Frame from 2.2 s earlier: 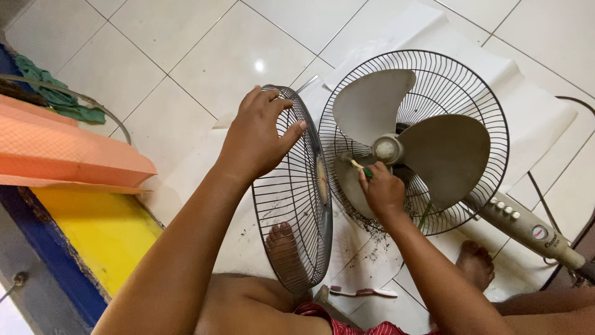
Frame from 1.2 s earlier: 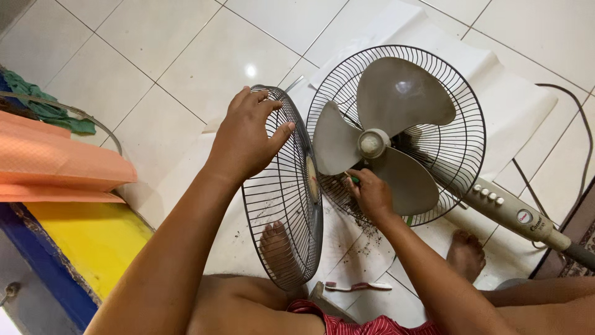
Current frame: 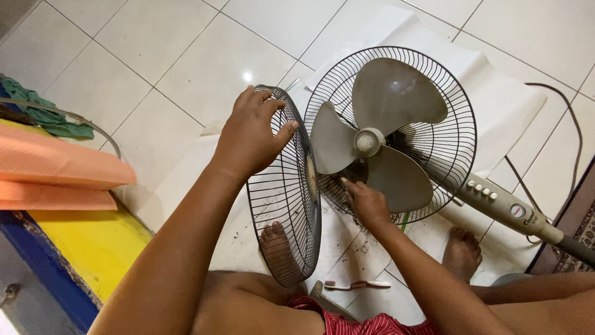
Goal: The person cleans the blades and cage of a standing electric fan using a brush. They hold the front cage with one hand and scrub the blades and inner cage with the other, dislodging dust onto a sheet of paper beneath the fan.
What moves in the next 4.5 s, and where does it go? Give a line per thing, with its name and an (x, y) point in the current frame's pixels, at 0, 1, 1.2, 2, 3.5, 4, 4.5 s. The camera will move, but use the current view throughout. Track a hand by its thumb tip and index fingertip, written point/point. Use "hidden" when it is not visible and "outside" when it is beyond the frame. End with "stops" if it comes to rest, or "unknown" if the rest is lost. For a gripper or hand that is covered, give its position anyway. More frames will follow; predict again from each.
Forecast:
small green-handled brush: (345, 182) (402, 119) (554, 72) (565, 223) (582, 223) (571, 213) (568, 212)
grey standing fan with three blades: (390, 147) (390, 147) (390, 147) (387, 152) (410, 120) (411, 113) (402, 116)
left hand: (296, 126)/(280, 105) (298, 123)/(283, 103) (297, 122)/(283, 101) (287, 124)/(272, 105) (269, 132)/(253, 115) (278, 138)/(263, 117) (282, 158)/(245, 119)
right hand: (347, 193)/(344, 179) (394, 101)/(401, 101) (527, 45)/(540, 61) (538, 240)/(542, 219) (556, 234)/(567, 230) (545, 226)/(550, 222) (549, 225)/(561, 222)

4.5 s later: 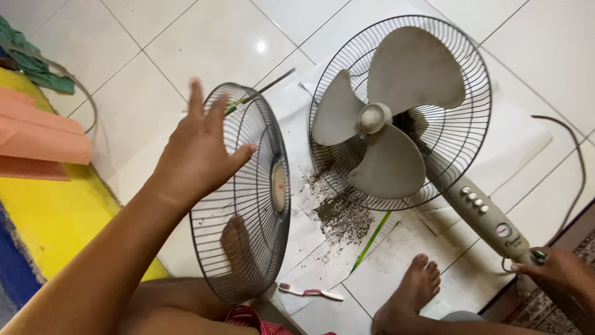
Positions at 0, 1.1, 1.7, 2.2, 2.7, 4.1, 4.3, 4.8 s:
round wire front fan cage: (243, 193) (258, 154) (254, 155) (253, 160) (252, 162) (257, 165) stops
small green-handled brush: (537, 258) (430, 144) (431, 163) (441, 170) (435, 173) (432, 161) (438, 177) (435, 170)
grey standing fan with three blades: (397, 128) (377, 138) stops
left hand: (250, 154)/(218, 102) (274, 93)/(259, 50) (278, 102)/(260, 54) (266, 100)/(256, 64) (275, 118)/(258, 65) (276, 113)/(264, 73) stops
right hand: (516, 268)/(529, 266) (432, 165)/(428, 148) (437, 175)/(427, 161) (442, 179)/(435, 171) (433, 185)/(428, 177) (433, 171)/(428, 161) (437, 186)/(434, 180) (437, 179)/(433, 172)

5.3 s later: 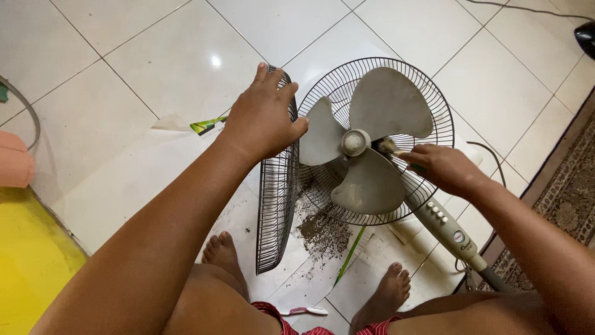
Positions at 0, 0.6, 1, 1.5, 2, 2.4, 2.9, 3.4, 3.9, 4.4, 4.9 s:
round wire front fan cage: (278, 172) (281, 172) (279, 173) (278, 173) (277, 171) (277, 170) (269, 170) (278, 171) (287, 171) (297, 172) (288, 173)
small green-handled brush: (399, 154) (400, 156) (406, 160) (412, 158) (423, 165) (430, 165) (426, 164) (425, 167) (418, 167) (419, 161) (415, 167)
left hand: (303, 121)/(290, 86) (304, 123)/(291, 87) (303, 122)/(288, 85) (305, 123)/(293, 87) (303, 122)/(292, 85) (300, 118)/(286, 80) (292, 128)/(266, 57) (286, 122)/(248, 71) (282, 121)/(254, 75) (297, 125)/(277, 80) (297, 127)/(277, 81)
right hand: (411, 166)/(399, 154) (402, 164)/(394, 157) (412, 168)/(403, 160) (415, 165)/(412, 160) (421, 165)/(422, 161) (427, 163)/(428, 163) (420, 159)/(424, 163) (420, 164)/(422, 165) (415, 169)/(418, 168) (418, 167)/(419, 164) (414, 170)/(415, 169)

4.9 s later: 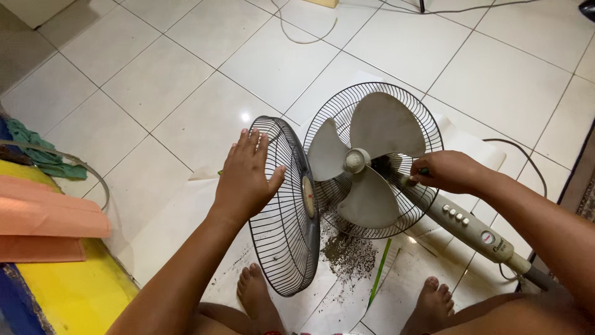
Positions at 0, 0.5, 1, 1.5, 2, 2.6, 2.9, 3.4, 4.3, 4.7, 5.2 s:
small green-handled brush: (415, 177) (420, 171) (386, 152) (368, 149) (372, 154) (358, 143) (360, 151) (376, 134) (426, 131) (421, 133) (424, 141)
left hand: (283, 167)/(262, 133) (286, 168)/(266, 134) (292, 166)/(272, 132) (295, 164)/(275, 130) (297, 164)/(275, 131) (297, 165)/(275, 132) (297, 165)/(274, 131) (295, 165)/(273, 131) (291, 164)/(272, 131) (293, 163)/(275, 130) (295, 156)/(276, 119)
right hand: (414, 180)/(417, 179) (414, 169)/(417, 168) (389, 161)/(387, 151) (370, 160)/(366, 148) (372, 159)/(370, 152) (357, 156)/(354, 147) (358, 156)/(357, 147) (379, 140)/(375, 133) (429, 121)/(429, 125) (421, 126)/(423, 129) (424, 147)/(425, 143)

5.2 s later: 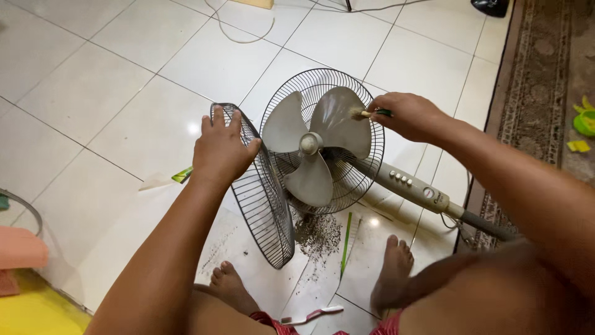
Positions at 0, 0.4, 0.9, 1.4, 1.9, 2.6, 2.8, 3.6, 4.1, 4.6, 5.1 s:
round wire front fan cage: (258, 186) (261, 187) (271, 182) (270, 182) (265, 186) stops
small green-handled brush: (371, 114) (380, 108) (362, 100) (364, 118) (375, 121) (389, 109) (391, 120) (386, 137) (385, 141) (385, 143) (367, 138)
left hand: (257, 142)/(233, 109) (261, 144)/(237, 110) (271, 141)/(246, 108) (262, 141)/(238, 109) (267, 145)/(244, 112) (264, 145)/(241, 112) stops
right hand: (372, 119)/(372, 116) (382, 111)/(381, 106) (366, 100)/(365, 97) (365, 120)/(364, 119) (379, 112)/(378, 115) (399, 94)/(396, 103) (395, 103)/(394, 113) (383, 124)/(386, 132) (383, 126)/(385, 134) (381, 129)/(383, 137) (368, 130)/(369, 131)

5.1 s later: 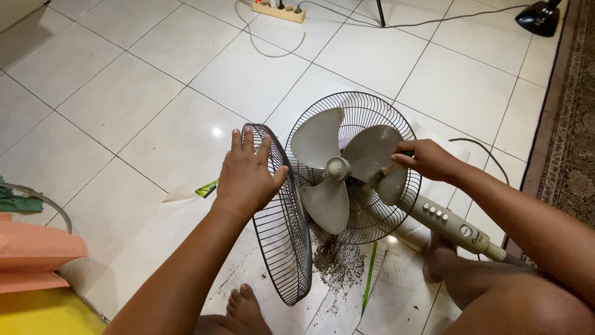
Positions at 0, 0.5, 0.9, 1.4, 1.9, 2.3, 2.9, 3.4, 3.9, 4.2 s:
small green-handled brush: (390, 167) (394, 169) (410, 183) (402, 174) (370, 154) (369, 172) (363, 161) (381, 140) (411, 126) (425, 134)
right hand: (393, 158)/(393, 159) (396, 156)/(396, 162) (404, 168)/(407, 176) (401, 159)/(399, 162) (377, 162)/(374, 153) (374, 173)/(371, 169) (370, 168)/(365, 159) (387, 146)/(383, 139) (417, 125)/(414, 122) (431, 128)/(429, 131)

